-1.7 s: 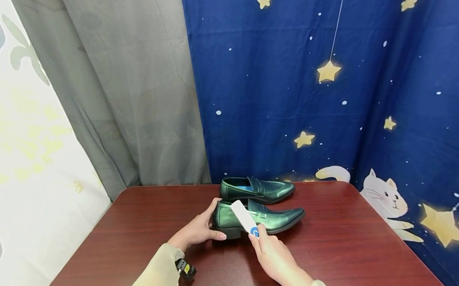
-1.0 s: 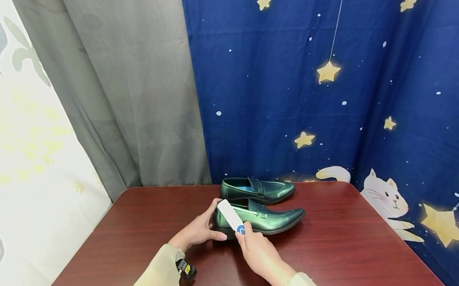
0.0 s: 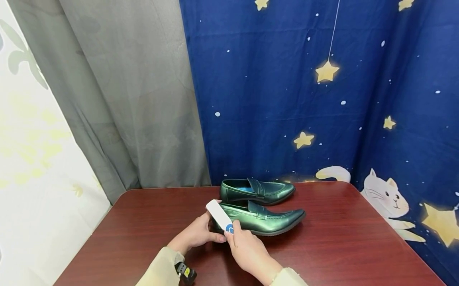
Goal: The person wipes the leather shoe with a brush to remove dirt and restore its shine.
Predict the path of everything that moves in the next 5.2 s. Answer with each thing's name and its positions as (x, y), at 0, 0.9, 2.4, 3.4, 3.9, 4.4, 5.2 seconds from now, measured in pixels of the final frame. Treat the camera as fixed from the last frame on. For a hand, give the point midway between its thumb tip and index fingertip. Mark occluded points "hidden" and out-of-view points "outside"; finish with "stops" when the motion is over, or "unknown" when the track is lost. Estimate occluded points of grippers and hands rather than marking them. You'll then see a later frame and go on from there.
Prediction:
white shoe brush: (222, 218) (229, 221) (253, 224) (266, 224) (280, 221) (293, 219) (305, 216)
right hand: (225, 233) (233, 236) (258, 239) (271, 240) (286, 239) (298, 238) (309, 233)

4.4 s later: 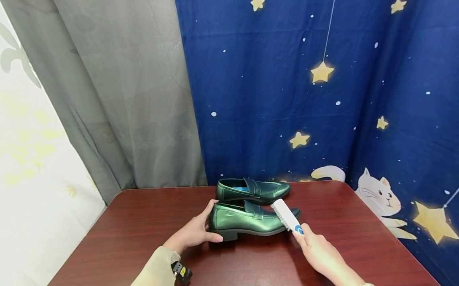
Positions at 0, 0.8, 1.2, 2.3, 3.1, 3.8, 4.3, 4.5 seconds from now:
white shoe brush: (289, 218) (301, 215) (306, 213) (303, 213) (301, 216) (295, 219) (287, 222) (286, 224)
right hand: (294, 237) (305, 232) (309, 230) (306, 230) (304, 233) (298, 237) (290, 243) (288, 244)

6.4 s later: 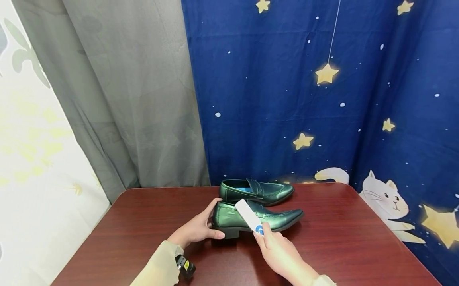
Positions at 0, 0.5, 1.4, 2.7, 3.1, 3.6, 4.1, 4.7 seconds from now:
white shoe brush: (250, 218) (238, 217) (223, 219) (225, 218) (234, 220) (240, 222) (247, 223) (256, 225)
right hand: (253, 233) (242, 233) (227, 235) (230, 235) (238, 237) (244, 239) (251, 240) (260, 241)

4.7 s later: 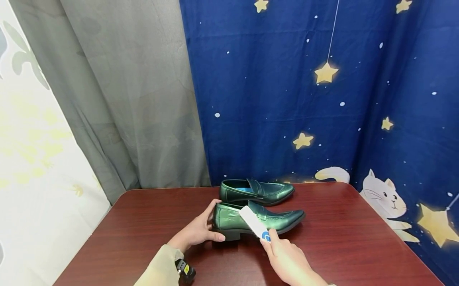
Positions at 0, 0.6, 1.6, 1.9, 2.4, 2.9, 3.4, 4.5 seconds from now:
white shoe brush: (256, 225) (265, 225) (290, 222) (297, 222) (303, 222) (306, 223) (307, 224) (301, 226)
green leather loafer: (256, 221) (256, 220) (257, 222) (257, 224) (259, 228) (259, 231) (260, 233) (260, 235)
left hand: (220, 220) (219, 219) (221, 222) (221, 224) (221, 228) (220, 234) (221, 237) (221, 228)
right hand: (260, 241) (269, 242) (295, 240) (301, 240) (308, 241) (311, 242) (312, 242) (305, 244)

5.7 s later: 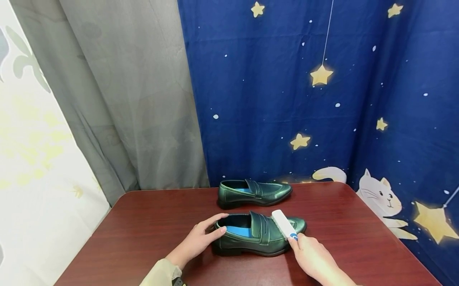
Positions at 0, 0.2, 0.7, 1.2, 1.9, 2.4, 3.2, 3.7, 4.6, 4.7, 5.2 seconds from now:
white shoe brush: (285, 226) (284, 226) (277, 224) (273, 223) (265, 222) (264, 222) (274, 223) (277, 224) (293, 225) (295, 224) (304, 222)
right hand: (289, 245) (287, 246) (280, 244) (276, 241) (268, 242) (269, 241) (278, 243) (282, 244) (296, 241) (298, 241) (308, 240)

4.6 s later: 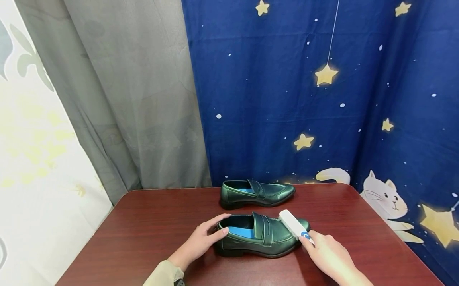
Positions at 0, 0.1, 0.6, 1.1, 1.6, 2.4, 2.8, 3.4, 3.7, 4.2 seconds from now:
white shoe brush: (296, 226) (298, 226) (308, 224) (311, 223) (310, 223) (307, 214) stops
green leather loafer: (261, 235) (261, 235) (261, 235) (261, 235) (261, 234) (260, 221) (259, 219) (259, 222) stops
left hand: (225, 222) (225, 222) (224, 220) (224, 221) (224, 224) (220, 215) (218, 215) (223, 222) (224, 228) (223, 229)
right hand: (299, 243) (302, 242) (312, 241) (314, 240) (313, 240) (311, 231) (310, 228) (312, 230) stops

